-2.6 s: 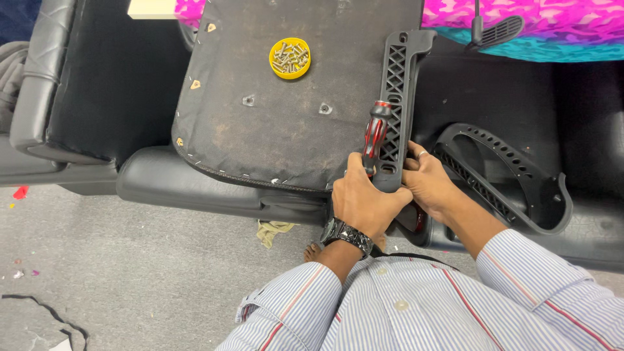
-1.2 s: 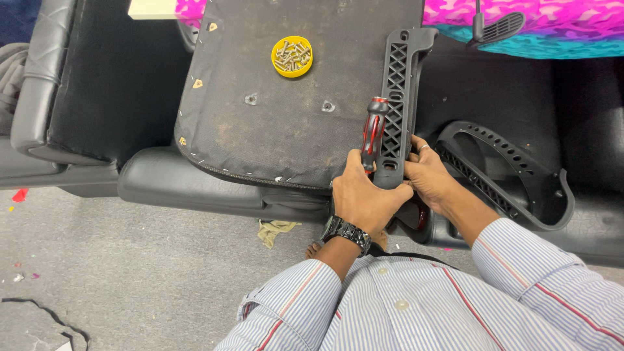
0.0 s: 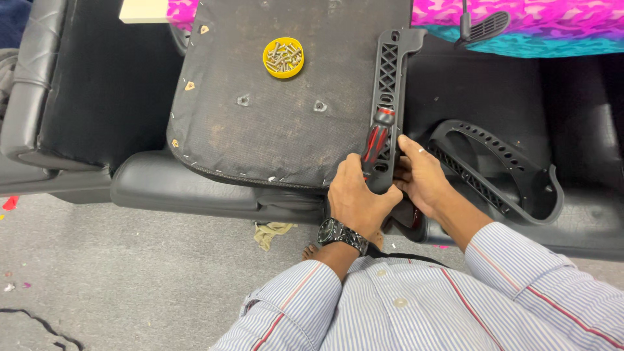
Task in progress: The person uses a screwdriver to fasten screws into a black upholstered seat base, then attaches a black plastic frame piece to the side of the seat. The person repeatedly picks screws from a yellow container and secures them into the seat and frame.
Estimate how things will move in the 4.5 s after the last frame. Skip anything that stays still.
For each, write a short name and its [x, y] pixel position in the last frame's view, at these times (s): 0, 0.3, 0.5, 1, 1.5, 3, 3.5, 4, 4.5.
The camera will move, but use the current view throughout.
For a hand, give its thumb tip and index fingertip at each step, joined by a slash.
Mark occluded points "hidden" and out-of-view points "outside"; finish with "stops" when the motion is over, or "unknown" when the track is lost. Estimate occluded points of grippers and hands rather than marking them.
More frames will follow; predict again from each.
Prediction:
red and black screwdriver: [374, 146] [374, 152] [365, 152] [369, 155] [369, 156] [365, 151] [370, 109] [408, 85] [406, 113]
left hand: [394, 188]/[367, 171] [391, 190]/[364, 169] [386, 187]/[358, 166] [389, 189]/[360, 167] [390, 190]/[359, 168] [394, 172]/[358, 166] [382, 123]/[369, 121] [323, 77]/[321, 70] [286, 63]/[279, 64]
right hand: [402, 138]/[387, 141] [399, 137]/[385, 136] [392, 138]/[393, 127] [394, 137]/[391, 132] [400, 138]/[397, 135] [405, 112]/[415, 98] [402, 70]/[389, 88] [417, 54]/[413, 72] [413, 82]/[410, 101]

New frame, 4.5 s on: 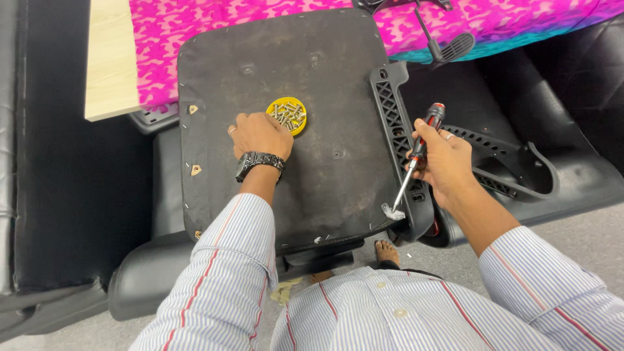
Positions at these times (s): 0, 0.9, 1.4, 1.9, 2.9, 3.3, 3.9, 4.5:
small silver screw: hidden hidden hidden hidden [311, 108] [306, 107] [302, 99] hidden
left hand: [277, 124]/[267, 125] [302, 127]/[280, 110] [301, 129]/[284, 112] [305, 118]/[288, 102] [316, 121]/[306, 115] [310, 111]/[303, 110] [306, 104]/[299, 99] [290, 110]/[299, 101]

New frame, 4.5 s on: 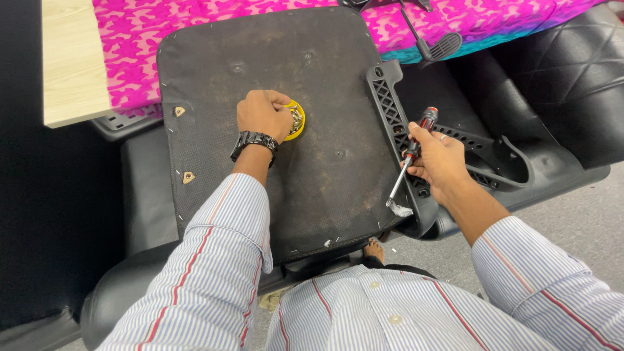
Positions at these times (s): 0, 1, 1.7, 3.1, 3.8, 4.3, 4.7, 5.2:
red and black screwdriver: [411, 151] [408, 150] [409, 151] [465, 128] [437, 182] [422, 187] stops
small silver screw: hidden hidden [271, 129] [380, 169] [384, 176] [386, 180] stops
left hand: [280, 107]/[288, 98] [286, 144]/[272, 125] [289, 146]/[276, 133] [385, 174]/[378, 169] [389, 185]/[387, 172] [388, 183]/[383, 172] [387, 183]/[382, 173] [390, 185]/[387, 173]
right hand: [412, 125]/[412, 140] [408, 124]/[409, 139] [407, 125]/[408, 141] [479, 99]/[474, 115] [410, 207]/[412, 179] [406, 232]/[405, 151] [406, 231]/[404, 150] [403, 225]/[401, 148]

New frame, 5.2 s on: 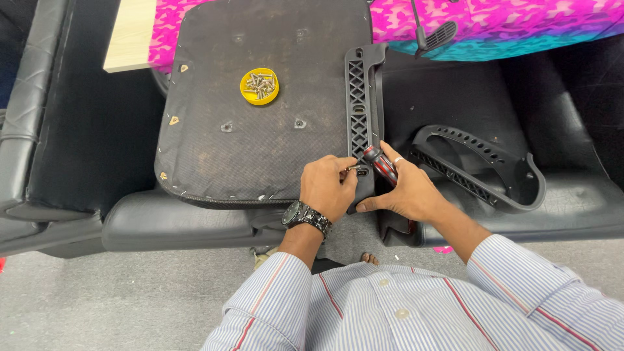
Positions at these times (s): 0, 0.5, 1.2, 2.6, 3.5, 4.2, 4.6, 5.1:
red and black screwdriver: [391, 177] [415, 180] [416, 179] [412, 115] [383, 122] [379, 133] [366, 133] [354, 126]
left hand: [353, 170]/[355, 160] [367, 171]/[360, 165] [366, 176]/[362, 163] [373, 174]/[360, 161] [373, 174]/[358, 161] [371, 176]/[359, 162] stops
right hand: [361, 212]/[384, 142] [385, 166]/[391, 155] [387, 161]/[393, 157] [409, 108]/[436, 81] [374, 134]/[396, 72] [364, 142]/[389, 84] [355, 139]/[373, 92] [344, 132]/[356, 87]

